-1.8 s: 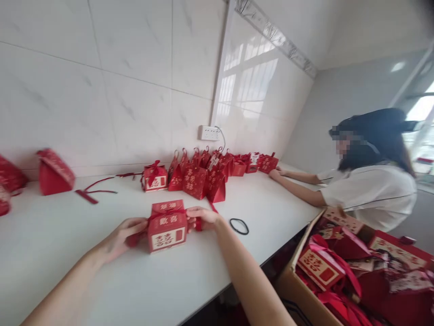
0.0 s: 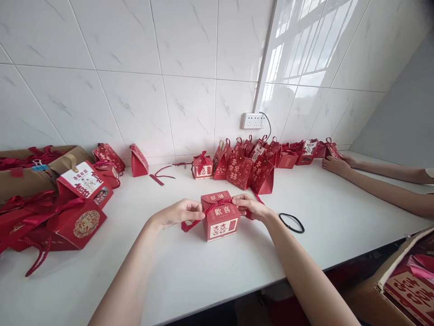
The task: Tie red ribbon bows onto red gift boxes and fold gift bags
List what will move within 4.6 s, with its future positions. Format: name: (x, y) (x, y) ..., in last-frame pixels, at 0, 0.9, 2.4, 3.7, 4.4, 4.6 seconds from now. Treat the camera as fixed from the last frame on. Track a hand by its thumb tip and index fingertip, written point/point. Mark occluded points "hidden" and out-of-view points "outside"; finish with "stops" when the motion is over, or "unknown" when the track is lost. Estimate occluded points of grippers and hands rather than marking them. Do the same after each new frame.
left hand: (208, 216)/(196, 219) (207, 209)/(200, 215) (205, 208)/(197, 214) stops

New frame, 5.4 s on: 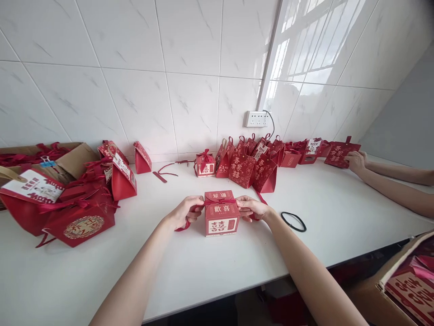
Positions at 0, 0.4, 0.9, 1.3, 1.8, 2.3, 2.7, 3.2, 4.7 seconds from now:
left hand: (205, 204)/(196, 207) (208, 202)/(196, 208) (207, 201)/(196, 210) (208, 201)/(196, 210) (206, 203)/(194, 209) (207, 203)/(196, 211) (207, 203)/(195, 210) (208, 203)/(195, 211) (210, 204)/(213, 198)
right hand: (236, 203)/(241, 209) (236, 203)/(241, 208) (237, 204)/(242, 209) (235, 200)/(241, 206) (236, 201)/(242, 206) (235, 202)/(239, 208) (235, 202)/(238, 208) (236, 202)/(240, 208) (223, 190)/(224, 201)

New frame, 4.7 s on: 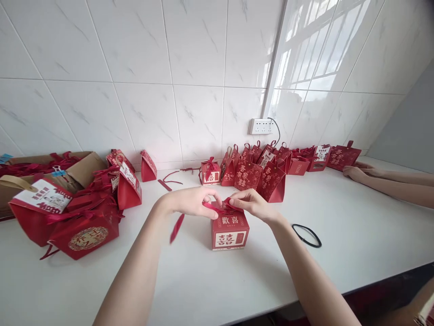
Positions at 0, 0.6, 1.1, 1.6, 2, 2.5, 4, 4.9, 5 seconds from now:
red gift box with double-happiness label: (229, 227) (228, 225) (228, 225) (228, 225) (228, 225) (229, 225) (238, 238) (241, 241) (242, 240)
red satin ribbon: (225, 208) (227, 207) (232, 177) (236, 174) (230, 210) (228, 210) (234, 220) (236, 214) (237, 213)
left hand: (217, 215)/(219, 207) (193, 185)/(182, 193) (229, 162)/(228, 157) (239, 172)/(231, 162) (178, 173)/(184, 182) (224, 217)/(212, 223) (225, 225)/(216, 233) (235, 212)/(233, 218) (238, 210)/(238, 216)
right hand: (230, 199)/(231, 211) (257, 189)/(256, 189) (235, 161)/(233, 171) (237, 159)/(234, 170) (304, 164)/(285, 196) (235, 213)/(246, 218) (245, 211)/(246, 220) (237, 211)/(234, 208) (237, 213)/(233, 214)

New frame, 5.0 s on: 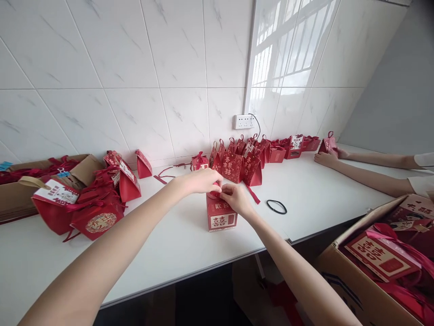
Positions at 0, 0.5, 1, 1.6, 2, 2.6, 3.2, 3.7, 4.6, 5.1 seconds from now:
red satin ribbon: (218, 193) (218, 193) (220, 194) (221, 196) (223, 197) (222, 197) (223, 200) stops
left hand: (218, 190)/(218, 194) (219, 188)/(219, 188) (218, 198)/(217, 203) (220, 195)/(222, 201) (219, 192)/(221, 200) (217, 193)/(220, 200) (208, 198)/(206, 209) (212, 198)/(210, 203) (212, 203)/(208, 197) (214, 203)/(211, 206)
right hand: (219, 193)/(217, 195) (220, 194)/(219, 197) (223, 196)/(221, 198) (227, 193)/(222, 197) (228, 196)/(225, 197) (226, 197)/(224, 200) (238, 199)/(237, 204) (231, 202)/(236, 206) (211, 192)/(210, 196) (211, 202)/(211, 201)

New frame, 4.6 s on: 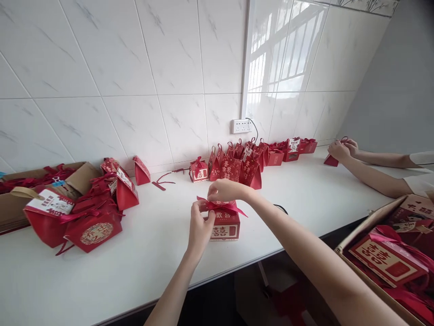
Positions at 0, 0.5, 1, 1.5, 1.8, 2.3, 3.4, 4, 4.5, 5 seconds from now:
red gift box with double-happiness label: (224, 222) (225, 222) (226, 221) (224, 219) (225, 219) (220, 204) stops
red satin ribbon: (221, 206) (222, 207) (223, 207) (222, 207) (224, 206) (220, 191) stops
left hand: (212, 209)/(208, 203) (214, 209)/(211, 212) (214, 211)/(212, 217) (216, 211)/(213, 217) (216, 212)/(213, 216) (212, 194)/(209, 197) (205, 195)/(205, 197) (204, 195)/(205, 197) (204, 194)/(206, 197) (201, 191)/(204, 197)
right hand: (211, 198)/(210, 202) (210, 208)/(211, 207) (213, 205)/(217, 207) (233, 211)/(245, 221) (236, 209)/(240, 214) (226, 193)/(230, 192) (234, 189)/(229, 191) (236, 190)/(233, 190) (233, 188)/(233, 191) (233, 186)/(234, 190)

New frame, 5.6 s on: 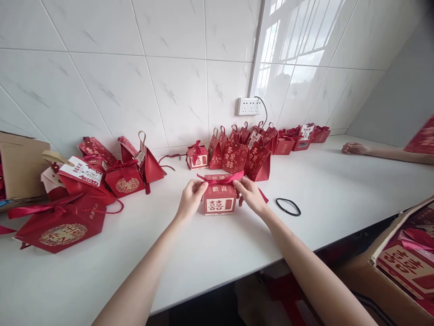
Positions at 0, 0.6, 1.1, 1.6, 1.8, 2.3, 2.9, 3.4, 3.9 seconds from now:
red gift box with double-happiness label: (220, 196) (220, 199) (221, 199) (223, 199) (223, 199) (223, 199) (223, 199) (226, 203) (226, 204)
red satin ribbon: (220, 181) (220, 186) (221, 184) (223, 185) (222, 185) (222, 185) (222, 185) (224, 189) (225, 190)
left hand: (208, 182)/(204, 188) (208, 183)/(205, 193) (209, 187)/(206, 190) (209, 186)/(206, 192) (208, 185)/(205, 192) (209, 186)/(205, 193) (210, 186)/(206, 193) (211, 189)/(208, 196) (211, 187)/(208, 197)
right hand: (233, 181)/(233, 188) (235, 181)/(241, 193) (234, 188)/(231, 184) (236, 182)/(239, 187) (236, 188)/(239, 185) (235, 188)/(240, 187) (235, 186)/(243, 191) (239, 188)/(250, 197) (236, 189)/(242, 191)

